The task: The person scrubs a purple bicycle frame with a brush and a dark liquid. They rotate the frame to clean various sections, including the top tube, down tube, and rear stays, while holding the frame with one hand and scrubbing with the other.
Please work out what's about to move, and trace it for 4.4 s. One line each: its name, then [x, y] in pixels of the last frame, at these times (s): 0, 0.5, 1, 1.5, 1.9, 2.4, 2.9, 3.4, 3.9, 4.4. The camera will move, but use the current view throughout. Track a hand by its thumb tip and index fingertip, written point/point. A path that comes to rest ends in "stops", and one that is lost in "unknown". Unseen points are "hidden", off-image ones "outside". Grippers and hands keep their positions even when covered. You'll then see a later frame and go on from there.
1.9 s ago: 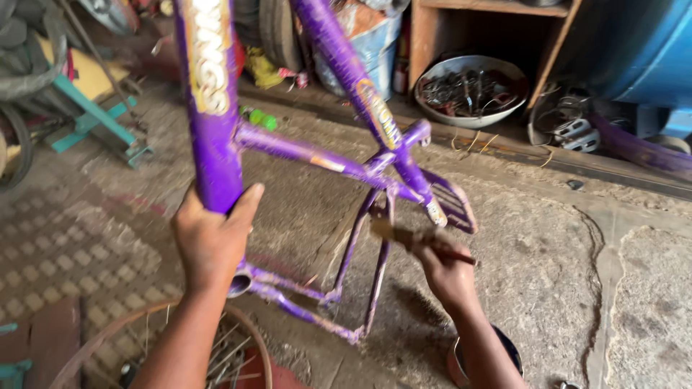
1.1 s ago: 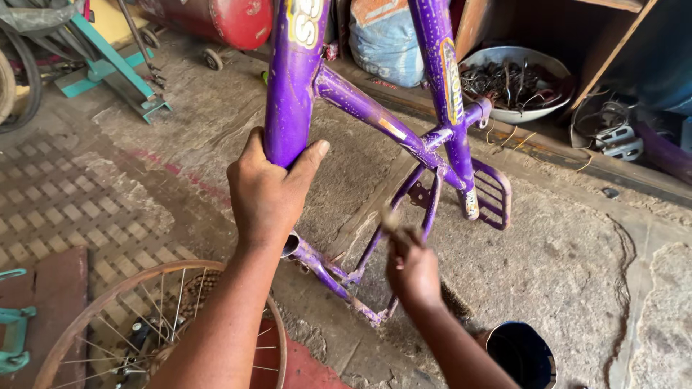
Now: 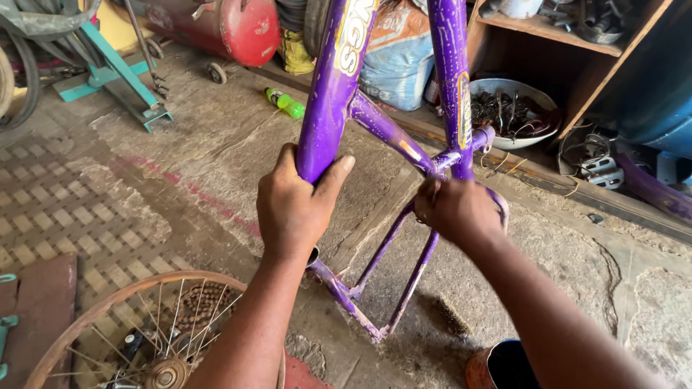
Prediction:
purple bicycle frame: [395, 136] [396, 131] [399, 132] [394, 131] [396, 132] [392, 129] [393, 128] [394, 132] [391, 114] [388, 118]
red-handled paintbrush: [432, 188] [376, 277] [370, 293] [359, 274] [368, 265] [359, 260] [366, 255] [378, 290] [377, 308] [397, 341]
left hand: [351, 159]/[318, 165] [351, 166]/[317, 162] [349, 166]/[320, 162] [334, 155]/[316, 161] [321, 151]/[314, 160] [317, 146]/[311, 157] [314, 146]/[313, 150] [328, 179]/[312, 194] [321, 203]/[288, 191] [315, 202]/[286, 192]
right hand: [420, 194]/[431, 214] [375, 276]/[370, 272] [363, 295]/[361, 294] [358, 269]/[354, 263] [364, 267]/[361, 258] [363, 269]/[358, 262] [372, 263]/[367, 257] [373, 295]/[373, 285] [391, 323]/[391, 312] [399, 348]/[398, 337]

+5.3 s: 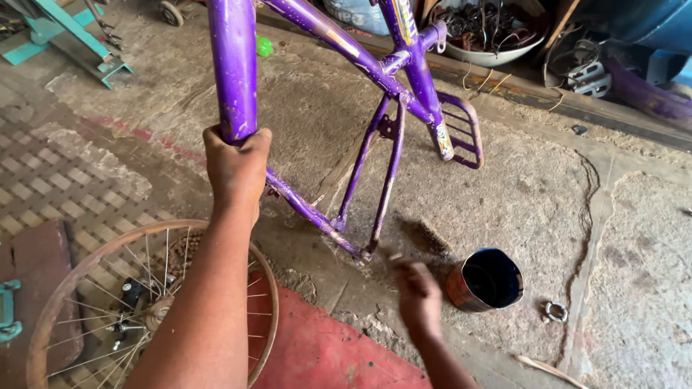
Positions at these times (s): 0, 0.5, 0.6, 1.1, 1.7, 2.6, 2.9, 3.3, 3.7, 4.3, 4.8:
purple bicycle frame: [328, 30] [330, 36] [327, 31] [328, 42] [323, 52] [325, 63] [320, 61] [319, 64] [300, 83] [235, 109] [253, 101]
red-handled paintbrush: [402, 266] [414, 251] [493, 237] [504, 246] [449, 211] [507, 148] [502, 125] [494, 99] [473, 102] [467, 114] [485, 131]
left hand: [267, 133]/[238, 128] [269, 133]/[239, 129] [269, 132]/[240, 128] [272, 135]/[244, 132] [269, 151]/[240, 147] [268, 97]/[250, 104] [265, 97]/[243, 99] [266, 97]/[242, 103] [241, 124]/[223, 126] [166, 159]/[157, 163] [186, 148]/[178, 152]
right hand: [394, 276]/[392, 271] [416, 256]/[414, 251] [493, 233]/[522, 240] [499, 236]/[496, 238] [453, 205]/[449, 205] [514, 152]/[514, 142] [505, 129]/[502, 121] [497, 95]/[497, 93] [467, 99]/[466, 94] [462, 110]/[462, 111] [483, 122]/[484, 131]

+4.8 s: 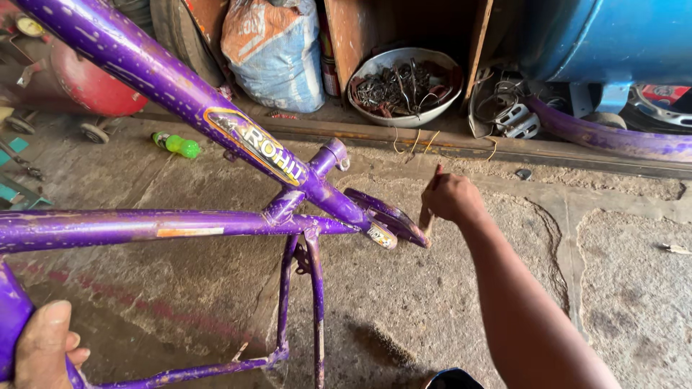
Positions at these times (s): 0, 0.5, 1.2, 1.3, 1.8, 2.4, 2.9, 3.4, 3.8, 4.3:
purple bicycle frame: [157, 225] [154, 213] [170, 216] [172, 222] [180, 219] [197, 239] [159, 260] [181, 299] [106, 256] [95, 276]
red-handled paintbrush: [430, 202] [447, 216] [403, 250] [394, 237] [367, 201] [222, 5] [453, 319] [431, 285] [349, 159] hidden
left hand: [59, 318]/[56, 318] [57, 298]/[57, 302] [75, 296]/[44, 314] [77, 297]/[48, 315] [71, 304]/[57, 320] [69, 264]/[94, 297] [49, 232]/[53, 252] [61, 212]/[43, 209] outside outside
right hand: [425, 192]/[429, 202] [457, 214]/[452, 213] [410, 244]/[407, 236] [402, 238]/[400, 228] [378, 211]/[373, 201] [269, 63]/[265, 49] [461, 271]/[462, 277] [309, 31]/[300, 64] unknown

